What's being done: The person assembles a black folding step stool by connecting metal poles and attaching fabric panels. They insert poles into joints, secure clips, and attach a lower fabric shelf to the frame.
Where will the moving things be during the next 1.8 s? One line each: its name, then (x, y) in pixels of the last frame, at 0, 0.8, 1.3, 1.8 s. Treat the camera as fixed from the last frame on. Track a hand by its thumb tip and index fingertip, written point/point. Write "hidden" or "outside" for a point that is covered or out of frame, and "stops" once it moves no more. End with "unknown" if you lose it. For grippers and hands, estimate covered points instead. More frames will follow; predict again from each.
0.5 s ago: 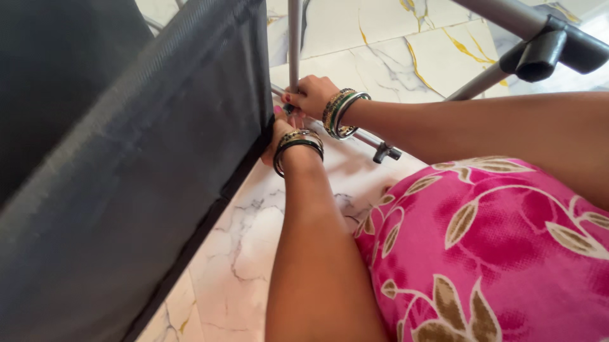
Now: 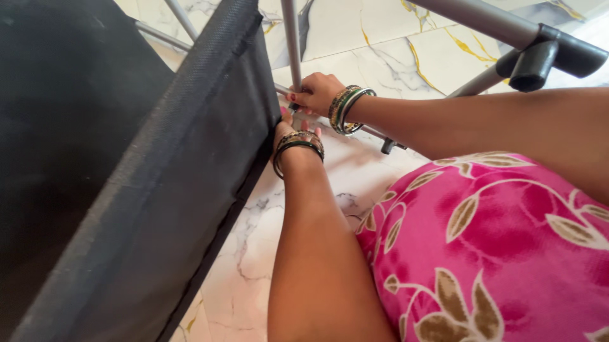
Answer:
metal pole rack with black fabric shelves: (157, 166) (135, 214) (89, 286) outside
left hand: (277, 106)/(281, 125) (270, 132)/(280, 135) outside unknown
right hand: (287, 95)/(293, 101) (271, 118)/(279, 116) (288, 141)/(297, 129) (504, 40)/(486, 18)

